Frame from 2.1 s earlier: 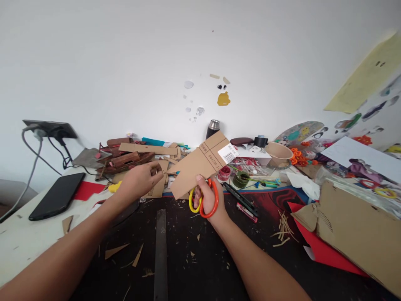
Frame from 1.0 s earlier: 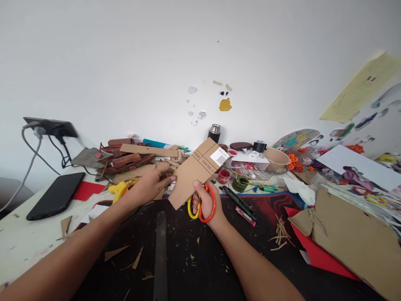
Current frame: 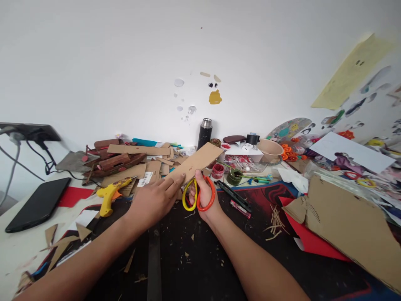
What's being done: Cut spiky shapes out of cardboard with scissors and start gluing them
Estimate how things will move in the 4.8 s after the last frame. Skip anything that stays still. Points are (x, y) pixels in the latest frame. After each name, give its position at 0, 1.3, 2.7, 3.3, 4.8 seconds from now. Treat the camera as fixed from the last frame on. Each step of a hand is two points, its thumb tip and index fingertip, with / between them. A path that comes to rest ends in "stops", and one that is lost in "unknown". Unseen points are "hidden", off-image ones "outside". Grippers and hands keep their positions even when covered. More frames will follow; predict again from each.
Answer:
brown cardboard piece with barcode label: (195, 164) (150, 158) (154, 162) (145, 159) (135, 146)
scissors with red and yellow handles: (199, 186) (188, 191) (188, 192) (188, 191) (171, 210)
left hand: (177, 190)/(184, 178) (146, 153)/(149, 155) (151, 157)/(152, 159) (144, 156)/(146, 155) (127, 144)/(130, 144)
right hand: (194, 169)/(194, 187) (179, 180)/(181, 190) (173, 185)/(179, 191) (178, 180)/(179, 190) (160, 205)/(158, 211)

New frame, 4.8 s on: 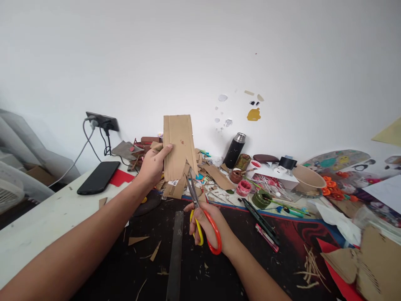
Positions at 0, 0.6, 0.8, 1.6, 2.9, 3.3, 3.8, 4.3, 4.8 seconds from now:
brown cardboard piece with barcode label: (179, 147) (187, 153) (189, 154) (186, 153) (186, 152) (174, 144) (174, 142) (188, 149) (188, 152)
scissors with red and yellow handles: (199, 214) (196, 219) (195, 219) (196, 218) (196, 217) (195, 216) (210, 208) (219, 205) (219, 205)
left hand: (175, 144)/(175, 145) (185, 150)/(184, 153) (187, 152)/(186, 153) (184, 149)/(184, 151) (183, 150)/(183, 151) (173, 144)/(172, 145) (175, 146)/(175, 145) (193, 160)/(188, 162) (194, 162)/(189, 165)
right hand: (193, 206)/(184, 211) (183, 215)/(180, 219) (183, 214)/(180, 219) (181, 216)/(181, 219) (182, 214)/(181, 217) (181, 216)/(181, 217) (199, 198)/(196, 203) (207, 192)/(206, 195) (206, 192)/(209, 196)

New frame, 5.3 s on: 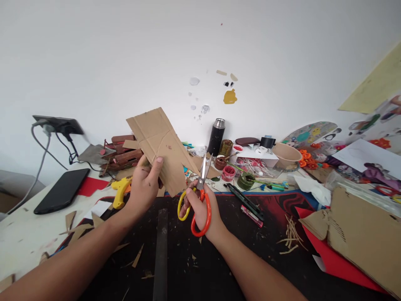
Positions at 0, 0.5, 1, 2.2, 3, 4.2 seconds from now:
brown cardboard piece with barcode label: (162, 149) (157, 145) (151, 143) (148, 141) (161, 148) (155, 143)
scissors with red and yellow handles: (200, 196) (200, 194) (201, 196) (186, 205) (176, 217) (175, 216)
left hand: (165, 155)/(163, 159) (165, 156)/(161, 159) (164, 161)/(162, 162) (144, 141)/(146, 143) (153, 143)/(158, 148) (148, 141)/(155, 143)
right hand: (183, 186)/(190, 189) (183, 185)/(189, 188) (185, 186)/(190, 188) (169, 202)/(174, 204) (155, 224)/(162, 221) (156, 223)/(163, 221)

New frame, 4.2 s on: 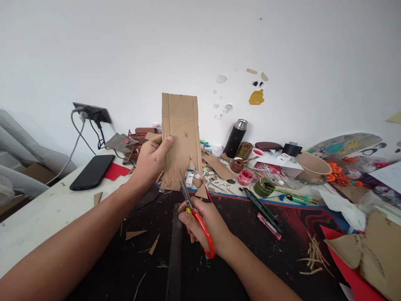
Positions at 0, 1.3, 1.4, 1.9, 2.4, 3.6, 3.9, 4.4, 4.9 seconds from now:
right hand: (175, 216)/(180, 215) (176, 214)/(180, 214) (175, 215)/(180, 214) (176, 213)/(180, 214) (176, 212)/(180, 214) (180, 207)/(191, 216) (178, 209)/(186, 214) (176, 216)/(183, 211) (182, 206)/(188, 211)

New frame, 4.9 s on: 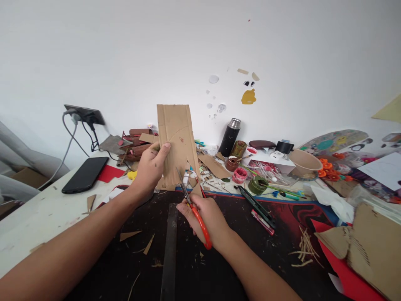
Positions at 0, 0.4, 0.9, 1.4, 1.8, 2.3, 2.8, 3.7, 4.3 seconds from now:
right hand: (176, 206)/(182, 211) (180, 207)/(192, 215) (178, 206)/(184, 214) (173, 210)/(180, 209) (174, 209)/(180, 208) unknown

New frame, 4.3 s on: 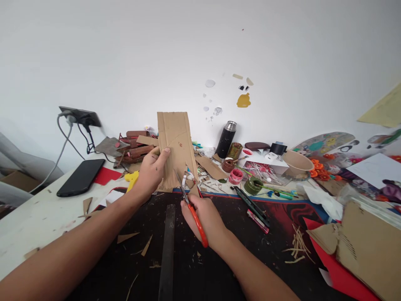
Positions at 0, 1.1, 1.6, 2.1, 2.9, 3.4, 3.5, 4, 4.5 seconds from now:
right hand: (182, 204)/(191, 213) (170, 210)/(177, 210) unknown

